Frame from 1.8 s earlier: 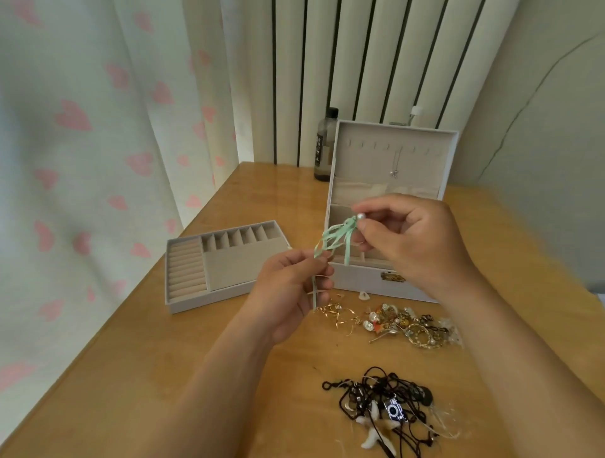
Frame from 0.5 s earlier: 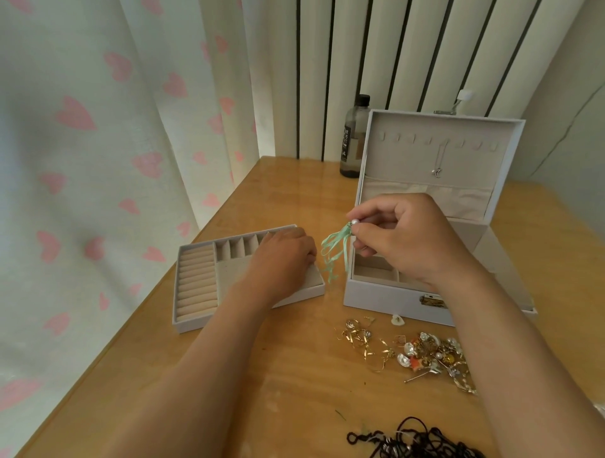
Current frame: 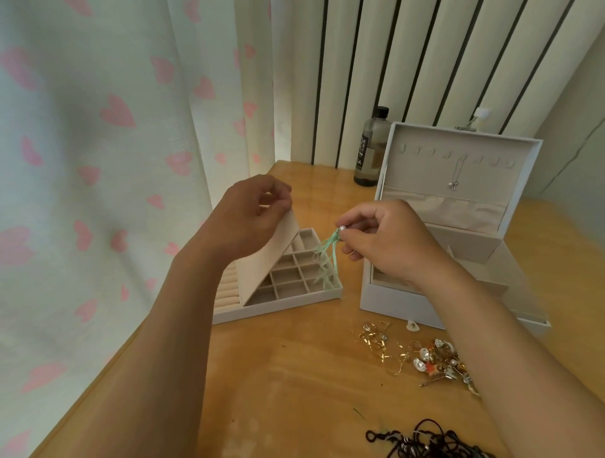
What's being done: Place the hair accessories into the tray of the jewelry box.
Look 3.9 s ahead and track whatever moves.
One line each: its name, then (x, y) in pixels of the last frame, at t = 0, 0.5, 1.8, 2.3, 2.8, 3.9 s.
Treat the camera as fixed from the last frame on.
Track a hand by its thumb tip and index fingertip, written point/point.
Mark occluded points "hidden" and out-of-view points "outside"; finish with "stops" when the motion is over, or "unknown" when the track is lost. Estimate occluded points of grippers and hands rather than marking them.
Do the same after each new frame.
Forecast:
mint green ribbon hair accessory: (330, 246) (270, 217) (258, 268) (260, 263) (253, 266) (259, 264)
gray jewelry tray with hinged flap: (274, 277) (257, 275) (259, 284) stops
left hand: (287, 200)/(291, 203) (216, 201)/(224, 188) (254, 279)/(245, 271) (249, 268)/(244, 267) (243, 266)/(246, 263) (252, 263)/(243, 251)
right hand: (345, 231)/(336, 226) (285, 203)/(278, 199) (270, 256)/(271, 256) (271, 262)/(274, 270) (260, 265)/(269, 266) (259, 256)/(252, 257)

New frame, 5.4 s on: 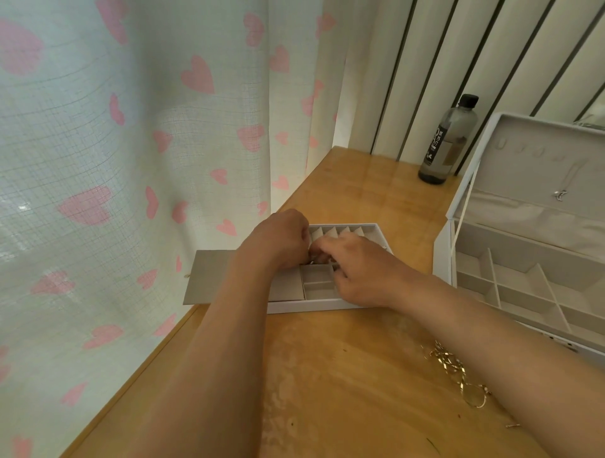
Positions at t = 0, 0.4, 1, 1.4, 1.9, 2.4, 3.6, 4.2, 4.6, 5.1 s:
left hand: (303, 252)/(302, 248) (325, 257)/(310, 254) (315, 257)/(313, 260) (304, 252)/(304, 250) (314, 255)/(314, 258) (311, 257)/(301, 254) (304, 258)/(308, 260) (302, 252)/(305, 249) (292, 243)/(303, 240) (242, 235)/(242, 234)
right hand: (337, 268)/(304, 249) (341, 271)/(309, 244) (344, 269)/(318, 248) (335, 273)/(314, 256) (339, 274)/(310, 256) (333, 263)/(315, 261) (341, 257)/(322, 255) (337, 265)/(317, 263) (339, 261)/(316, 242) (323, 269)/(302, 249)

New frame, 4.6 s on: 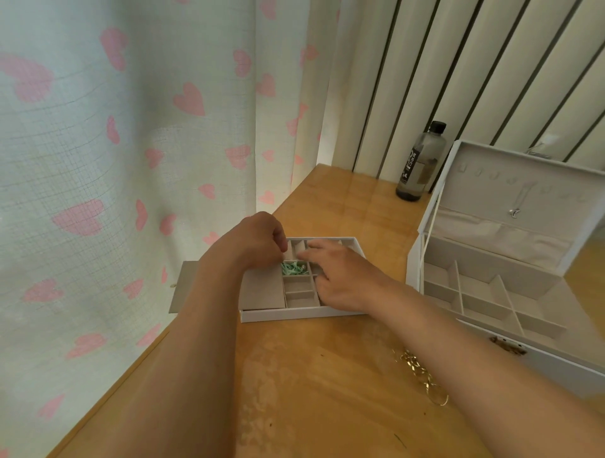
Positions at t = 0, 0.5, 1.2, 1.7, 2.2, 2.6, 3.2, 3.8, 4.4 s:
gray jewelry tray with hinged flap: (301, 283) (290, 281) (284, 281) (292, 280) (294, 280) (294, 280) (295, 280) (309, 278) (308, 279)
left hand: (275, 255)/(285, 251) (228, 247)/(228, 246) (222, 195)/(226, 196) (280, 176)/(280, 184) (287, 175)/(289, 184) (293, 173)/(294, 184) (288, 174)/(291, 183) (327, 200)/(344, 192) (279, 254)/(286, 255)
right hand: (319, 271)/(298, 253) (304, 279)/(285, 260) (292, 281)/(281, 261) (308, 266)/(293, 244) (309, 271)/(291, 244) (308, 286)/(289, 252) (311, 283)/(294, 253) (374, 203)/(359, 206) (370, 284)/(370, 291)

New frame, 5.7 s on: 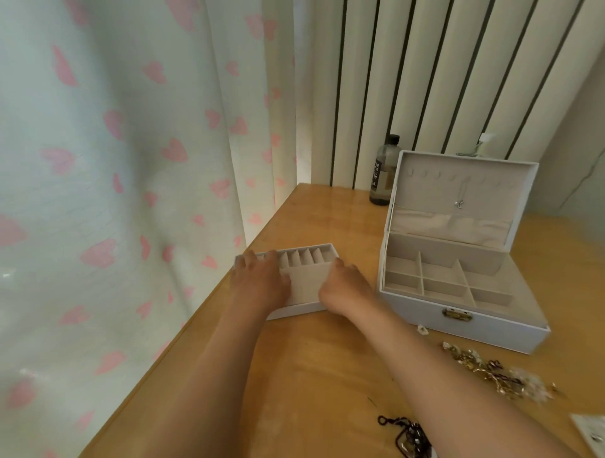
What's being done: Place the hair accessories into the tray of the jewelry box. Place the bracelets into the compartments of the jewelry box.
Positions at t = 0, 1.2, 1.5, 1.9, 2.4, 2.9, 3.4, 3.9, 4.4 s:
gray jewelry tray with hinged flap: (302, 281) (288, 323) stops
twisted gold bracelet: (395, 346) (395, 346) (395, 346) (400, 352) (410, 318) (427, 339) (419, 344) (419, 336) (431, 342)
left hand: (284, 272)/(275, 258) (340, 337)/(341, 311) (400, 356)/(404, 337) (398, 349)/(408, 345) (415, 329)/(414, 322) (427, 344)/(431, 342) (421, 340)/(425, 342) (413, 323)/(403, 314) (414, 330)/(417, 315)
right hand: (331, 287)/(335, 266) (425, 315)/(405, 313) (454, 347)/(434, 336) (427, 347)/(410, 326) (431, 341)/(423, 319) (434, 340)/(438, 333) (431, 345)/(437, 351) (449, 356)/(451, 358) (464, 332)/(456, 325)

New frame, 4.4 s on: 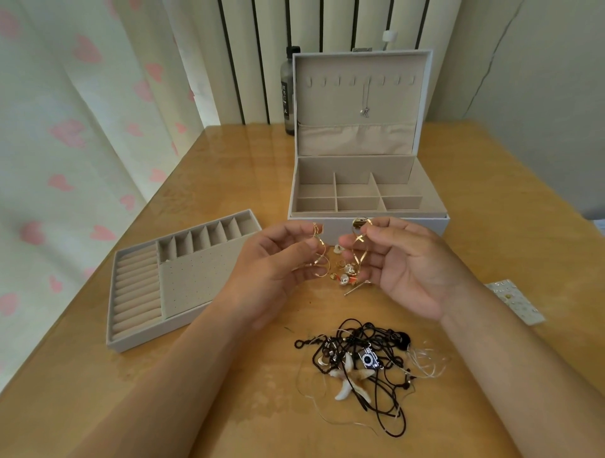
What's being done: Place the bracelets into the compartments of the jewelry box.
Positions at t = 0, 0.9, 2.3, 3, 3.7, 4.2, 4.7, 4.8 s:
twisted gold bracelet: (340, 255) (345, 248) (340, 255) (341, 255) (343, 252) (346, 230) (331, 162) (326, 166)
left hand: (317, 246)/(321, 231) (325, 269)/(336, 239) (328, 248)/(334, 266) (333, 248)/(335, 250) (342, 269)/(343, 245) (329, 250)/(332, 236) (272, 188)/(281, 177) (269, 183)/(280, 174)
right hand: (364, 235)/(358, 231) (370, 233)/(364, 213) (348, 251)/(342, 230) (346, 251)/(339, 236) (348, 254)/(345, 233) (362, 222)/(359, 212) (348, 151)/(345, 145) (340, 155)/(336, 151)

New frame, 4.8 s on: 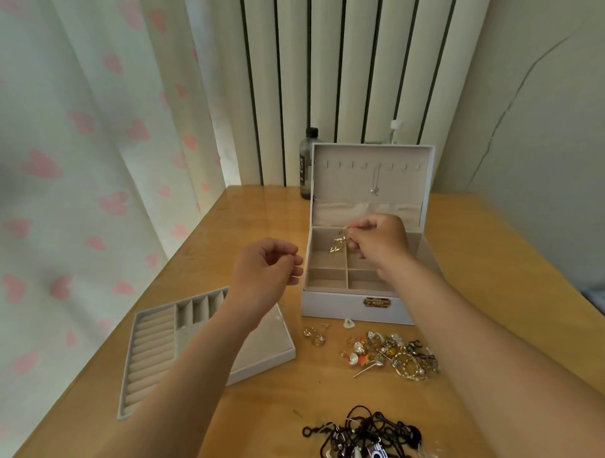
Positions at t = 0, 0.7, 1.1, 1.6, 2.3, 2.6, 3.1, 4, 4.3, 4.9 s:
twisted gold bracelet: (338, 243) (331, 262) stops
left hand: (286, 259)/(297, 252) (294, 254)/(306, 250) (316, 285)/(325, 284) (310, 332)/(318, 332) (311, 330)/(325, 326) (322, 336)/(330, 333) (339, 353)/(344, 341) (347, 356)/(354, 343) (348, 363)/(355, 361) (372, 370)/(376, 357)
right hand: (352, 232)/(348, 228) (350, 251)/(337, 242) (358, 276)/(349, 274) (375, 321)/(364, 317) (380, 321)/(366, 316) (380, 320)/(367, 315) (376, 341)/(349, 328) (391, 329)/(370, 327) (404, 339)/(388, 343) (413, 368)/(396, 350)

